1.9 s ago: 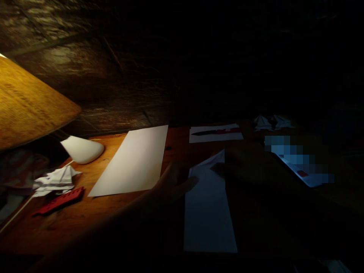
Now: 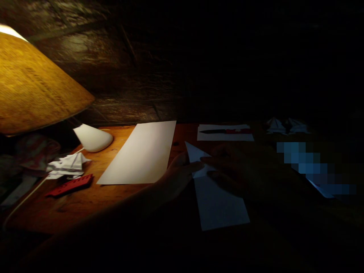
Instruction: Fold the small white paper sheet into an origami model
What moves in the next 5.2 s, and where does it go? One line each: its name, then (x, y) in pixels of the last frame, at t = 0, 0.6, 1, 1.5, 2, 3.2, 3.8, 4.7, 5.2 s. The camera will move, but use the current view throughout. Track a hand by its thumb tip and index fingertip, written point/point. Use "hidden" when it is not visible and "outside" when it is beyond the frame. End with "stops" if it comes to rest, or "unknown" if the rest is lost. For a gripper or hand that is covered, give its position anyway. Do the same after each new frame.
small white creased origami paper: (216, 193) (216, 202) (222, 208) (222, 179) (222, 174) (230, 188) (227, 189) (218, 156) (222, 191)
left hand: (205, 161)/(204, 159) (208, 168)/(204, 164) (206, 162)/(200, 167) (187, 145)/(185, 150) (189, 154)/(191, 140) (204, 167)/(197, 159) (200, 167)/(199, 160) (191, 145)/(198, 150) (200, 158)/(200, 157)
right hand: (211, 175)/(201, 160) (212, 171)/(219, 178) (211, 170)/(219, 177) (225, 152)/(225, 160) (227, 148)/(228, 156) (221, 160)/(222, 159) (226, 147)/(219, 155) (231, 144)/(228, 139) (222, 156)/(218, 158)

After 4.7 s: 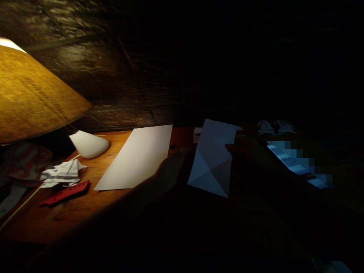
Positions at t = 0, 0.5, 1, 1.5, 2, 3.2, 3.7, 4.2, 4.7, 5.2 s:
small white creased origami paper: (214, 157) (218, 190) (222, 193) (225, 188) (229, 195) (228, 196) (228, 198) stops
left hand: (188, 148)/(194, 152) (197, 159)/(197, 159) (195, 154)/(196, 161) (193, 159)/(192, 151) (205, 182)/(210, 175) (203, 179)/(210, 165) (206, 182)/(210, 167) (204, 182)/(207, 168) (201, 182)/(205, 169) (203, 183)/(206, 165)
right hand: (225, 146)/(222, 140) (217, 157)/(214, 159) (217, 160)/(222, 154) (220, 154)/(227, 154) (218, 168)/(219, 165) (219, 169)/(214, 168) (217, 169)/(214, 167) (221, 170)/(218, 169) (218, 174)/(208, 163) (215, 175)/(205, 164)

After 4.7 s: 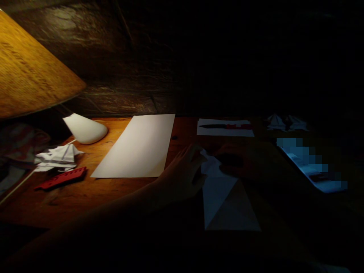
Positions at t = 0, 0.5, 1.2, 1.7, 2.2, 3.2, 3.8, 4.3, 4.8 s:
right hand: (221, 169)/(212, 157) (219, 170)/(208, 158) (219, 171)/(209, 160) (217, 173)/(207, 160) (217, 174)/(206, 159) (218, 174)/(208, 161) (218, 173)/(211, 165) stops

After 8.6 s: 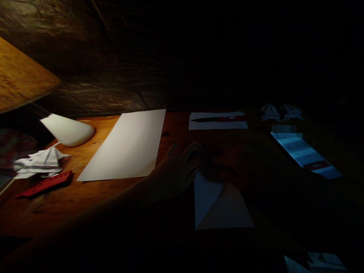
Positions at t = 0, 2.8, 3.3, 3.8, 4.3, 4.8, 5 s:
small white creased origami paper: (218, 197) (218, 193) (218, 194) (217, 191) (213, 182) (209, 167) (206, 166)
left hand: (196, 168)/(203, 160) (195, 169)/(195, 142) (196, 169)/(195, 143) (198, 168)/(195, 143) (193, 152)/(192, 139) (191, 147)/(189, 138) (183, 139)/(189, 135)

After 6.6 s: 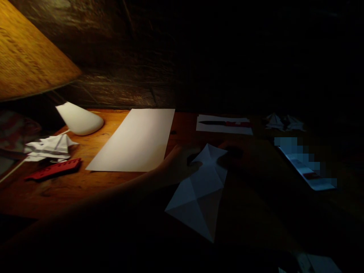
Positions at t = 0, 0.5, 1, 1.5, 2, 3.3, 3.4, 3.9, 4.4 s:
small white creased origami paper: (201, 191) (206, 194) (206, 196) (205, 197) (211, 202) stops
left hand: (200, 164)/(198, 164) (200, 163)/(202, 167) (200, 163)/(205, 165) (197, 168)/(208, 172) (206, 185)/(225, 179) (203, 185)/(226, 186) (201, 185)/(227, 185) (197, 186)/(226, 186) (197, 186)/(226, 185)
right hand: (222, 159)/(216, 153) (226, 154)/(216, 155) (228, 154)/(222, 155) (232, 156)/(224, 160) (229, 159)/(221, 162) (227, 162)/(222, 156) (227, 162)/(222, 156) (228, 149)/(225, 149) (228, 152)/(226, 151)

